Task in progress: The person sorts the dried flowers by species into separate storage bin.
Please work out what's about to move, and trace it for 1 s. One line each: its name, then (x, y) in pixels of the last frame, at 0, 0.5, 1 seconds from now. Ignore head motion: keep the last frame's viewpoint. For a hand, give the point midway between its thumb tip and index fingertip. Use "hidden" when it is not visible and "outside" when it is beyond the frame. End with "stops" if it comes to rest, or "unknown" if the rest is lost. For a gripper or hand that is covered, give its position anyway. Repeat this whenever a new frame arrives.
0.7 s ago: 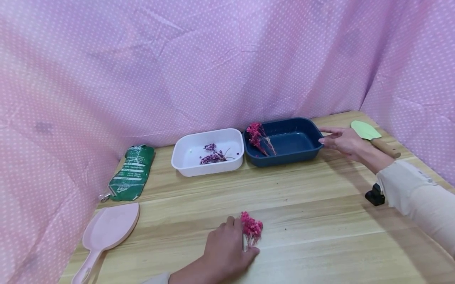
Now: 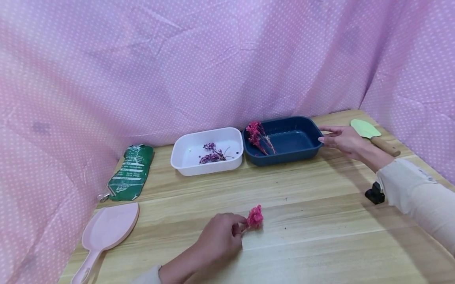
pink dried flower sprig: (252, 220) (247, 176) (250, 141)
left hand: (241, 231) (247, 188) (253, 150)

